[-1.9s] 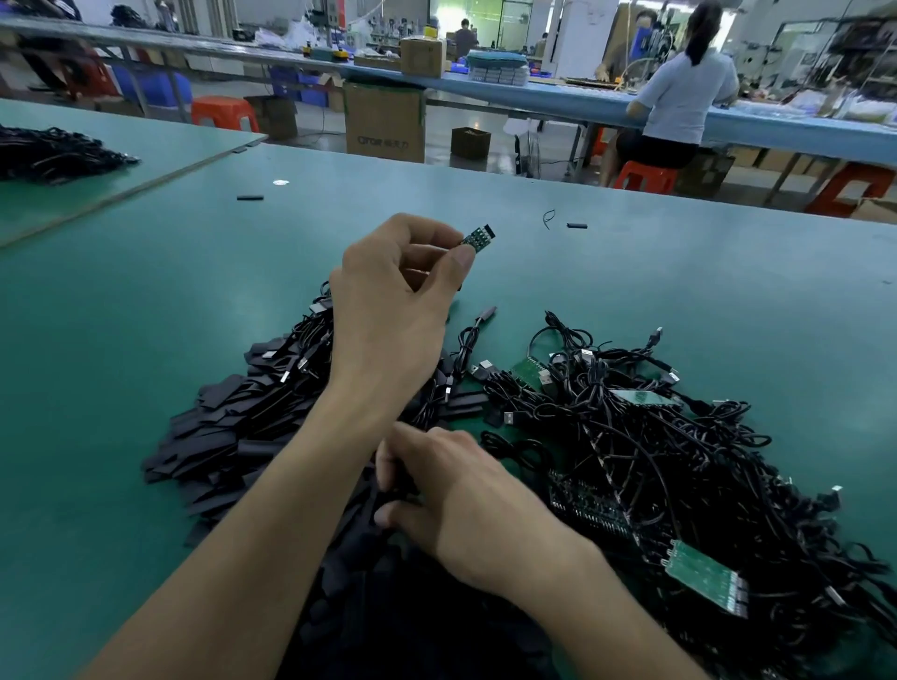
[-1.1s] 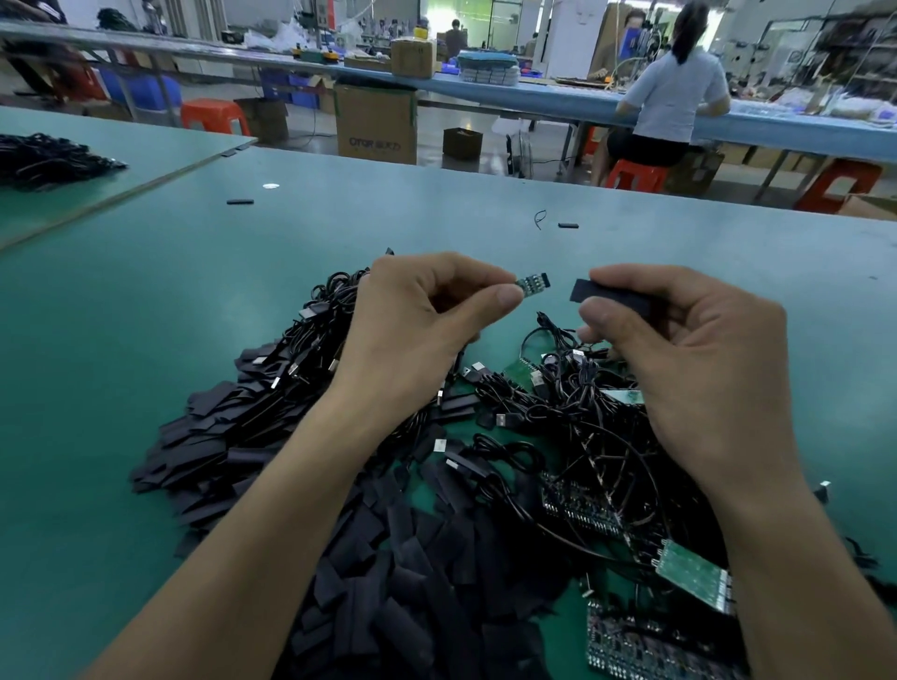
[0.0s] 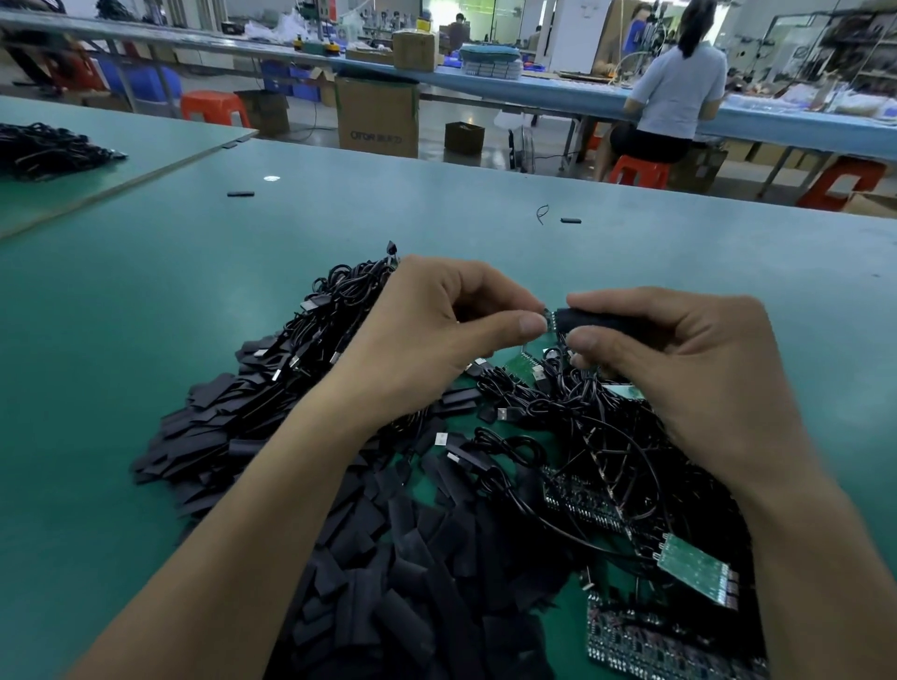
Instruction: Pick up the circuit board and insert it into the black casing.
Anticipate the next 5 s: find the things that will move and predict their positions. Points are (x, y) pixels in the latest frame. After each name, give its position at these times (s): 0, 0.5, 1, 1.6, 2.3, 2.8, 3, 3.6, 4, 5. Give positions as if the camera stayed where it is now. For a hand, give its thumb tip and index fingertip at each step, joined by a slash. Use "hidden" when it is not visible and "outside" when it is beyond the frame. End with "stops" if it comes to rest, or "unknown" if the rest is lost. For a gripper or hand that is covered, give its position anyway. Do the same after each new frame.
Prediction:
small green circuit board with black cable: (549, 321) (552, 322) (547, 322) hidden hidden (582, 321) (590, 301) hidden hidden hidden
black sleeve casing: (600, 324) (598, 327) (594, 327) (590, 334) (582, 281) (637, 282) (652, 271) hidden hidden hidden
left hand: (543, 323)/(541, 312) (546, 315)/(522, 343) (537, 318)/(537, 353) (534, 335)/(544, 366) (552, 317)/(565, 353) (569, 414)/(553, 385) (540, 393)/(532, 385) (415, 286)/(383, 255) (577, 461)/(552, 441) (556, 364)/(553, 370)
right hand: (570, 337)/(567, 295) (569, 331)/(568, 306) (566, 332)/(565, 301) (553, 337)/(556, 306) (581, 281)/(600, 226) (632, 273)/(660, 243) (655, 266)/(684, 230) (546, 426)/(572, 398) (552, 416)/(565, 371) (651, 263)/(583, 334)

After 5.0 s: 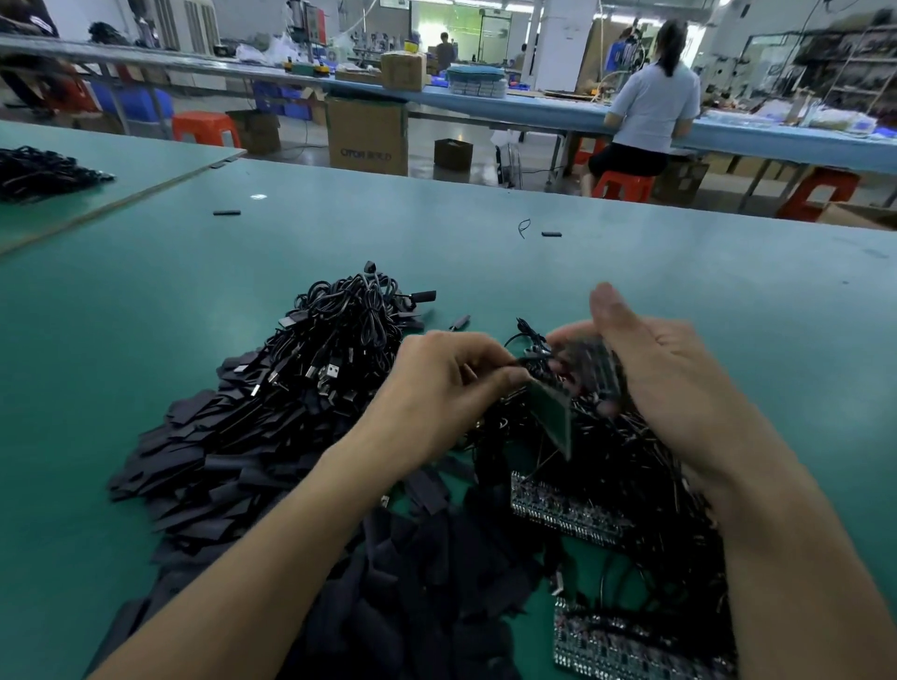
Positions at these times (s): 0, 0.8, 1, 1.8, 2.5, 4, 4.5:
small green circuit board with black cable: (551, 402) (522, 311) (514, 310) (302, 146) (312, 180) (341, 187) (490, 290)
small green circuit board with black cable: (551, 415) (541, 311) (532, 311) (494, 383) (498, 371) (513, 467) (513, 467)
small green circuit board with black cable: (552, 429) (563, 311) (555, 312) (514, 384) (518, 372) hidden (537, 469)
left hand: (524, 375)/(520, 380) (534, 334)/(520, 333) (524, 334)/(520, 336) (302, 155)/(305, 140) (297, 191)/(316, 161) (332, 205)/(333, 184) (477, 301)/(477, 288)
right hand: (599, 278)/(548, 346) (530, 325)/(538, 329) (532, 326)/(507, 331) (495, 387)/(492, 378) (499, 378)/(507, 378) (376, 418)/(359, 412) (553, 283)/(549, 255)

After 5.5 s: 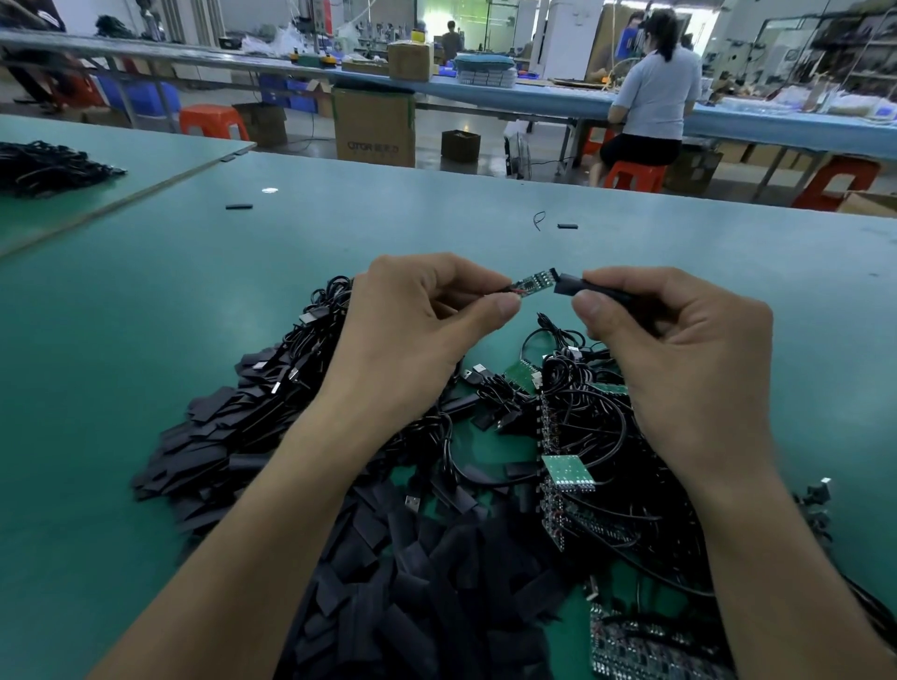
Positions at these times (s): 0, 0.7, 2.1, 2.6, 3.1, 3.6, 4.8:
small green circuit board with black cable: (534, 283) (534, 290) hidden hidden (530, 338) (507, 283) hidden
black sleeve casing: (598, 292) (590, 297) (567, 341) (555, 300) (562, 307) (561, 269) hidden
small green circuit board with black cable: (559, 471) (559, 471) (559, 471) (559, 471) (559, 471) (559, 471) (549, 322)
small green circuit board with black cable: (577, 471) (577, 471) (577, 471) (577, 471) (577, 471) (577, 471) (570, 322)
left hand: (521, 300)/(516, 287) (518, 309)/(519, 294) (518, 348)/(515, 362) (518, 333)/(524, 343) (542, 366)/(530, 364) (483, 342)/(487, 353) (549, 361)/(525, 351)
right hand: (573, 291)/(591, 265) (566, 307)/(581, 265) (544, 351)/(543, 312) (557, 303)/(578, 243) (568, 304)/(576, 271) (587, 312)/(628, 268) (560, 329)/(572, 325)

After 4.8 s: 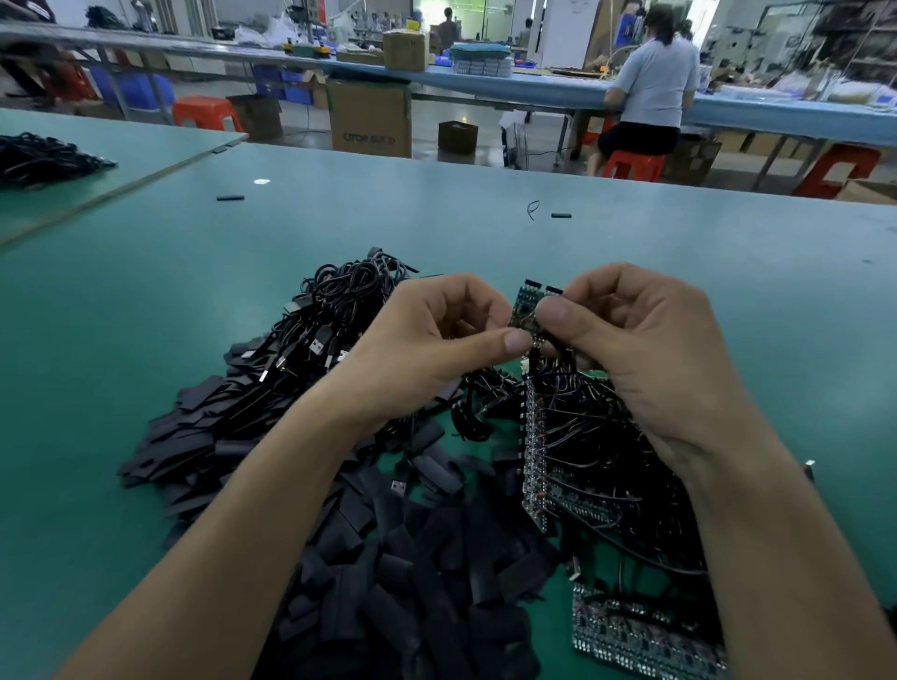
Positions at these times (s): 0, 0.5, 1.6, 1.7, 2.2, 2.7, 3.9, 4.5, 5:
small green circuit board with black cable: (527, 303) (506, 317) (355, 207) (359, 212) (384, 205) (415, 223) (499, 285) (507, 289) (507, 321)
black sleeve casing: hidden hidden hidden hidden hidden (423, 451) (562, 290) (560, 292) (544, 323)
small green circuit board with black cable: (548, 303) (528, 316) (594, 476) (601, 494) stops
left hand: (530, 344)/(507, 334) (536, 342)/(508, 333) (345, 216)/(365, 188) (347, 228)/(350, 180) (372, 214)/(380, 201) (401, 232)/(412, 218) (479, 286)/(477, 287) (482, 292)/(486, 297) (502, 327)/(495, 316)
right hand: (538, 310)/(551, 307) (518, 327)/(511, 335) (515, 418)/(529, 434) (498, 386)/(513, 403) (351, 521)/(376, 486) (398, 419)/(418, 401) (534, 292)/(547, 264) (524, 295)/(544, 254) (508, 333)/(507, 302)

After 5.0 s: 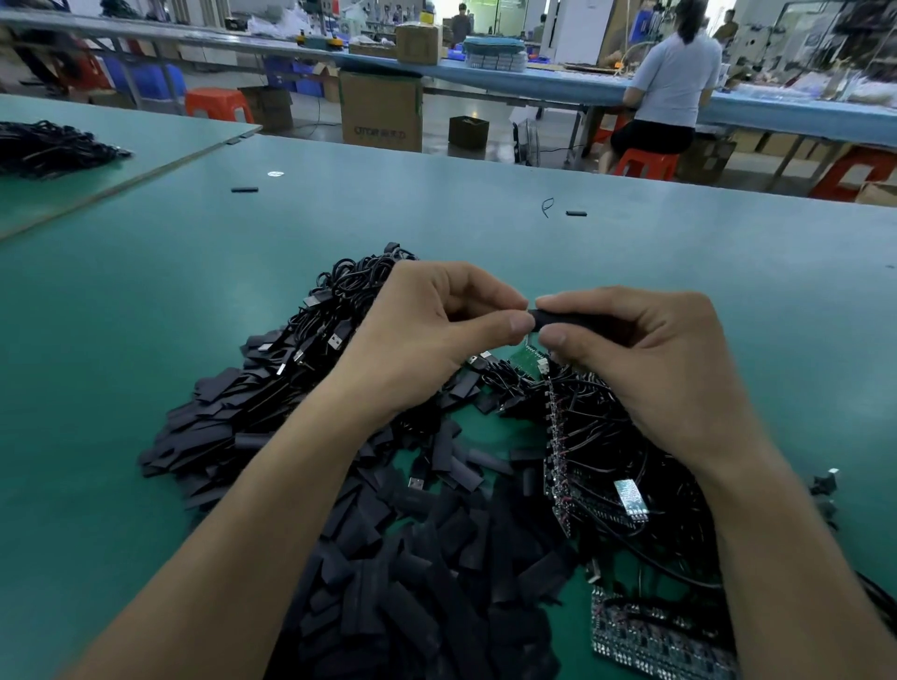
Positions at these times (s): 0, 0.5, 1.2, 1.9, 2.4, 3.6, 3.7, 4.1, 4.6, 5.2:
small green circuit board with black cable: (531, 320) (533, 315) (536, 309) (514, 279) (501, 261) hidden hidden hidden hidden hidden
black sleeve casing: (572, 322) (572, 306) (571, 287) (563, 287) (527, 231) hidden hidden hidden hidden hidden
small green circuit board with black cable: (631, 499) (631, 499) (631, 499) (631, 499) (631, 499) (631, 501) (633, 504) (528, 388) (379, 223) (393, 193)
left hand: (527, 325)/(520, 314) (522, 305)/(506, 319) (524, 319)/(524, 332) (528, 322)/(534, 332) (499, 316)/(495, 321) (628, 528)/(634, 473) (638, 536)/(645, 472) (641, 483)/(638, 467) (373, 203)/(402, 207) (362, 177)/(390, 173)
right hand: (534, 332)/(535, 301) (553, 312)/(558, 288) (555, 290)/(590, 241) (565, 284)/(577, 246) (616, 290)/(624, 263) (619, 378)/(600, 369) (624, 371)/(602, 364) (627, 360)/(610, 368) (618, 320)/(604, 338) (449, 426)/(430, 412)

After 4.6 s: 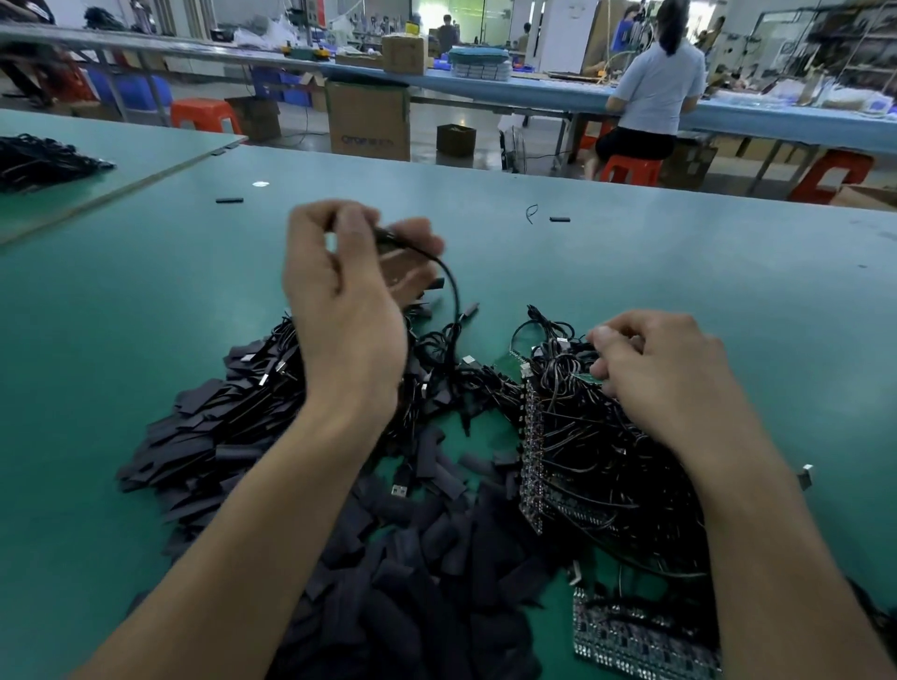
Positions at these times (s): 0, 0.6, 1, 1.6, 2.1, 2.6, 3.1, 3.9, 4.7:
small green circuit board with black cable: (350, 236) (366, 205) (391, 199) (474, 272) (497, 301) (484, 283) (468, 264) (477, 278) (515, 308)
black sleeve casing: hidden hidden hidden (548, 311) (544, 322) (528, 339) hidden hidden hidden
black sleeve casing: hidden hidden hidden hidden hidden hidden hidden (553, 322) (578, 321)
left hand: (347, 215)/(376, 218) (336, 190)/(364, 185) (374, 222)/(380, 205) (450, 282)/(459, 269) (469, 304)/(480, 296) (465, 293)/(470, 290) (451, 269)/(452, 265) (460, 285)/(463, 284) (492, 316)/(494, 315)
right hand: (595, 325)/(583, 342) (430, 433)/(412, 420) (458, 469)/(452, 474) (543, 316)/(527, 295) (522, 330)/(529, 300) (508, 349)/(505, 326) (387, 473)/(391, 456) (522, 316)/(513, 297) (540, 310)/(545, 290)

